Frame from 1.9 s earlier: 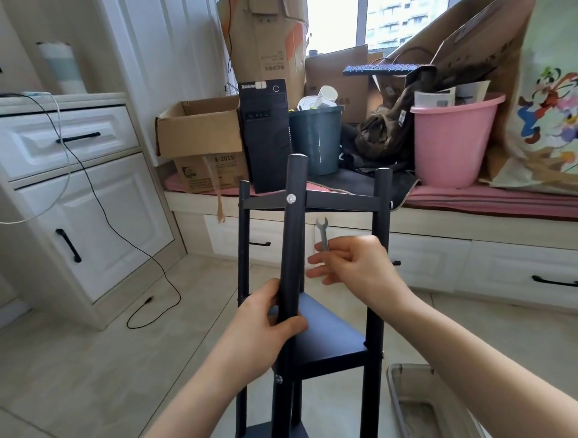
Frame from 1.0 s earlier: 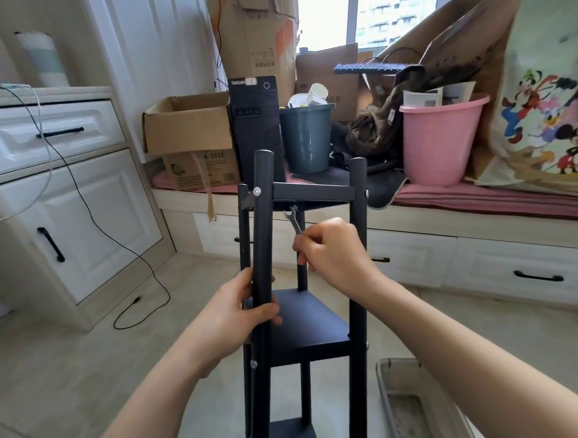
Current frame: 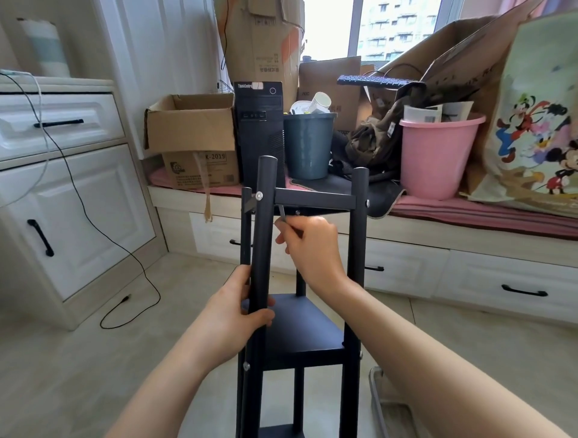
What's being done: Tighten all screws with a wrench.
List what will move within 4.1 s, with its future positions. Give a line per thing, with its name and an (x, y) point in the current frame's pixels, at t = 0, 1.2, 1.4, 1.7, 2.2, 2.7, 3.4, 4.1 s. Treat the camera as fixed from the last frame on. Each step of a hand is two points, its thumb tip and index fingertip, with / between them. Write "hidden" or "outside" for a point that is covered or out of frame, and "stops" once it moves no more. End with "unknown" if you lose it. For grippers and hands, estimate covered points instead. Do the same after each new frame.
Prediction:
small silver wrench: (282, 214) (284, 216) (288, 217) (287, 222) (285, 211) (280, 213) (280, 212) (298, 213)
left hand: (269, 313)/(269, 278) (266, 308)/(263, 266) (266, 310)/(265, 273) (266, 311)/(263, 273) (270, 312)/(263, 278) (270, 317)/(264, 280) (274, 314)/(269, 278) (277, 316)/(271, 279)
right hand: (282, 221)/(275, 229) (285, 228)/(275, 239) (295, 230)/(286, 245) (298, 236)/(290, 249) (292, 220)/(282, 236) (281, 222)/(274, 224) (275, 221)/(267, 220) (300, 222)/(295, 241)

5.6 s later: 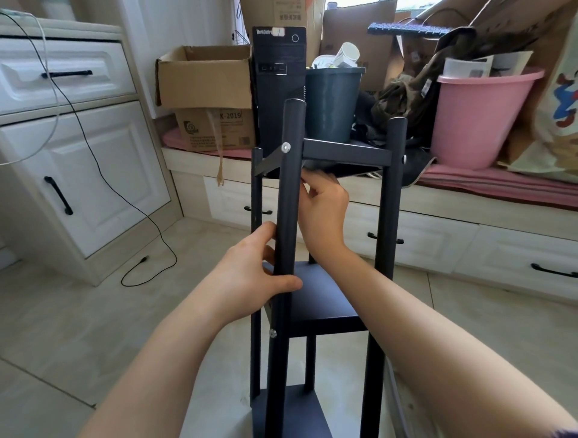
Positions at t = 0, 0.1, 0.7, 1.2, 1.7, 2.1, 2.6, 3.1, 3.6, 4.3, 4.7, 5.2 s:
black three-tier shelf rack: (314, 300) (315, 298) (316, 295) (330, 302) (343, 297) (330, 299) (322, 304) (327, 306) (326, 297) (316, 297) (311, 294) (310, 294)
small silver wrench: hidden hidden (362, 204) (383, 210) (392, 207) (369, 210) (345, 210) (335, 208) (346, 200) (329, 197) (314, 184) (311, 179)
left hand: (301, 280)/(292, 235) (300, 278)/(290, 236) (285, 272)/(279, 236) (297, 273)/(297, 234) (301, 269)/(301, 239) (275, 260)/(273, 235) (268, 251)/(252, 206) (324, 292)/(327, 266) (332, 293)/(326, 280) (305, 275)/(293, 267) (299, 273)/(286, 266) (296, 274)/(282, 268)
right hand: (296, 175)/(290, 176) (295, 175)/(288, 185) (360, 220)/(357, 239) (371, 225)/(367, 233) (376, 222)/(374, 227) (363, 230)/(357, 230) (342, 233)/(338, 233) (328, 228)/(325, 232) (340, 223)/(334, 224) (325, 213)/(319, 221) (306, 198)/(302, 207) (303, 189)/(298, 200)

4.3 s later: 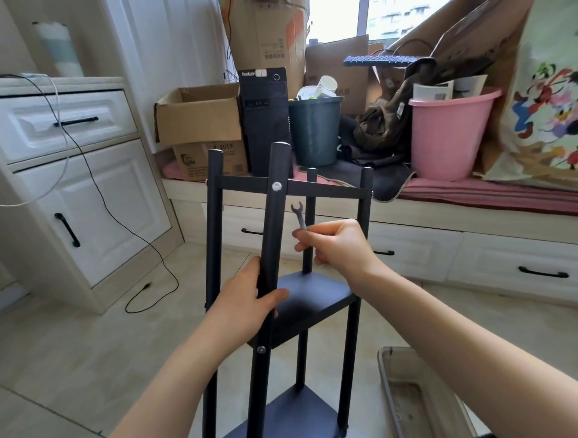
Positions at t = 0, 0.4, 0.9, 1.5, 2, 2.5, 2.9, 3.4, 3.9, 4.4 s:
black three-tier shelf rack: (294, 305) (289, 303) (288, 303) (286, 303) (284, 305) (286, 302) (281, 299) (276, 297) (270, 297) (269, 297)
small silver wrench: (300, 218) (286, 208) (282, 204) (281, 202) (279, 202) (278, 202) (277, 202) (270, 203) (259, 201) (256, 201)
left hand: (283, 286)/(272, 280) (278, 285)/(266, 280) (275, 287)/(263, 282) (276, 287)/(264, 280) (277, 290)/(265, 282) (275, 287)/(266, 280) (266, 283)/(256, 277) (252, 285)/(242, 279) (247, 285)/(234, 278) (246, 286)/(235, 277)
right hand: (297, 232)/(293, 238) (280, 220)/(278, 228) (277, 212)/(272, 222) (276, 209)/(269, 216) (276, 211)/(269, 220) (274, 209)/(266, 203) (268, 204)/(263, 215) (269, 214)/(262, 216) (257, 207)/(252, 211) (256, 207)/(251, 208)

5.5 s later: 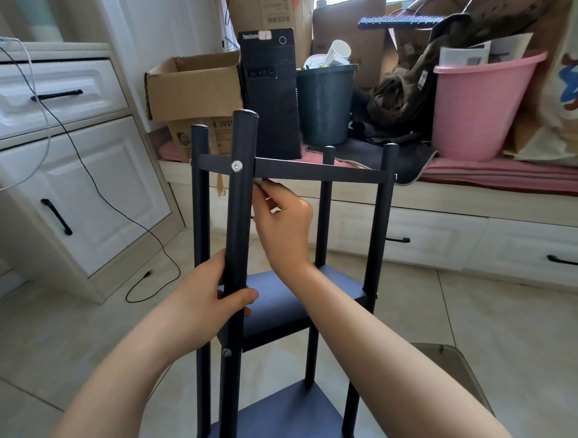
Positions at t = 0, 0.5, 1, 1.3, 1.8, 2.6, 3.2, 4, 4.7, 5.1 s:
black three-tier shelf rack: (284, 303) (282, 305) (283, 306) (283, 307) (277, 310) (285, 307) (301, 314) (295, 312) (287, 305) (300, 308)
small silver wrench: (258, 182) (269, 190) (270, 186) (265, 187) (262, 187) (306, 220) (336, 244) (382, 239) (384, 236) (379, 235)
left hand: (252, 288)/(241, 279) (253, 288)/(238, 280) (254, 291)/(240, 280) (255, 291)/(240, 282) (258, 293)/(247, 278) (263, 290)/(253, 279) (263, 298)/(256, 283) (248, 299)/(246, 280) (220, 273)/(213, 250) (220, 280)/(211, 259)
right hand: (259, 187)/(253, 182) (267, 199)/(262, 209) (271, 194)/(268, 206) (264, 192)/(259, 199) (260, 191)/(251, 192) (267, 190)/(258, 193) (344, 255)/(343, 273) (378, 254)/(372, 259) (378, 250)/(373, 255) (378, 249)/(373, 252)

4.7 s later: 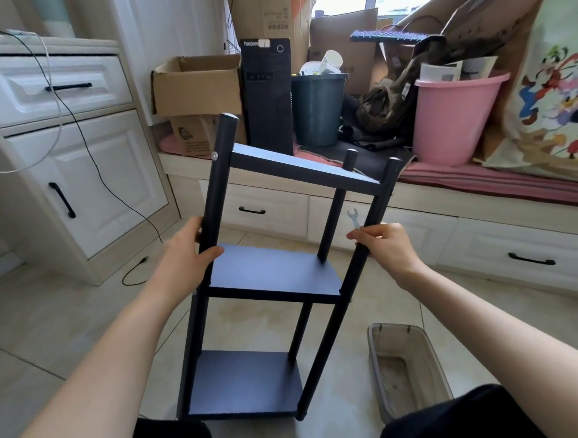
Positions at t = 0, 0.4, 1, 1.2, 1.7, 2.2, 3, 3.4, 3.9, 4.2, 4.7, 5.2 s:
black three-tier shelf rack: (273, 273) (283, 276) (291, 282) (288, 287) (290, 286) (284, 281) (296, 288) (304, 286) (298, 280) (294, 280) stops
small silver wrench: (355, 220) (351, 218) (345, 217) (336, 212) (307, 194) (289, 168) (333, 185) (325, 201) (297, 186) (285, 177) (282, 174) (280, 173)
left hand: (218, 243)/(213, 225) (217, 252)/(210, 234) (215, 256)/(209, 237) (211, 257)/(203, 241) (256, 253)/(251, 228) (315, 268)/(307, 261) (294, 243)/(295, 257) (288, 238)/(293, 250) (279, 235)/(281, 246) (276, 237)/(276, 238) (273, 238)/(274, 237) (275, 243)/(274, 245)
right hand: (350, 232)/(346, 236) (349, 230)/(345, 233) (344, 230)/(339, 229) (334, 227)/(327, 225) (309, 209)/(299, 206) (282, 189)/(269, 186) (327, 201)/(317, 205) (325, 215)/(312, 222) (299, 200)/(291, 213) (289, 186)/(280, 200) (281, 181)/(275, 189) (275, 180)/(271, 189)

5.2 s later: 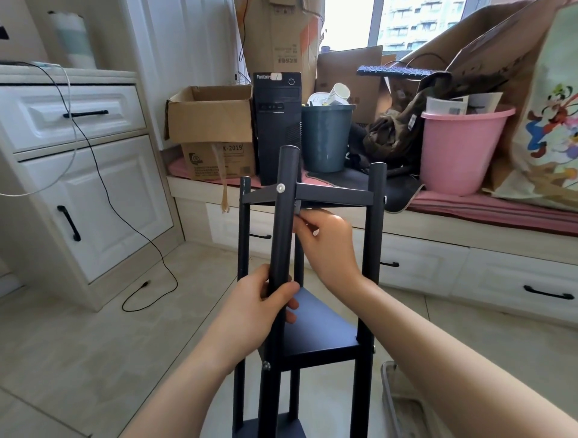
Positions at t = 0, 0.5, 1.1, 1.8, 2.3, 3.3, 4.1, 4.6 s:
black three-tier shelf rack: (312, 323) (305, 324) (310, 325) (317, 326) (316, 326) (297, 322) (300, 325) (305, 327)
small silver wrench: (297, 208) (298, 210) (298, 213) (313, 212) (314, 212) hidden (294, 216) (300, 213)
left hand: (292, 281)/(291, 283) (291, 281)/(289, 287) (291, 280)/(288, 285) (298, 285)/(296, 290) (296, 284)/(293, 290) (271, 283)/(266, 287) (276, 281)/(272, 283) (282, 284)/(277, 287)
right hand: (292, 214)/(288, 223) (286, 209)/(283, 216) (293, 223)/(288, 237) (310, 219)/(307, 233) (309, 220)/(303, 227) (274, 208)/(272, 216) (294, 228)/(289, 243) (301, 220)/(296, 232)

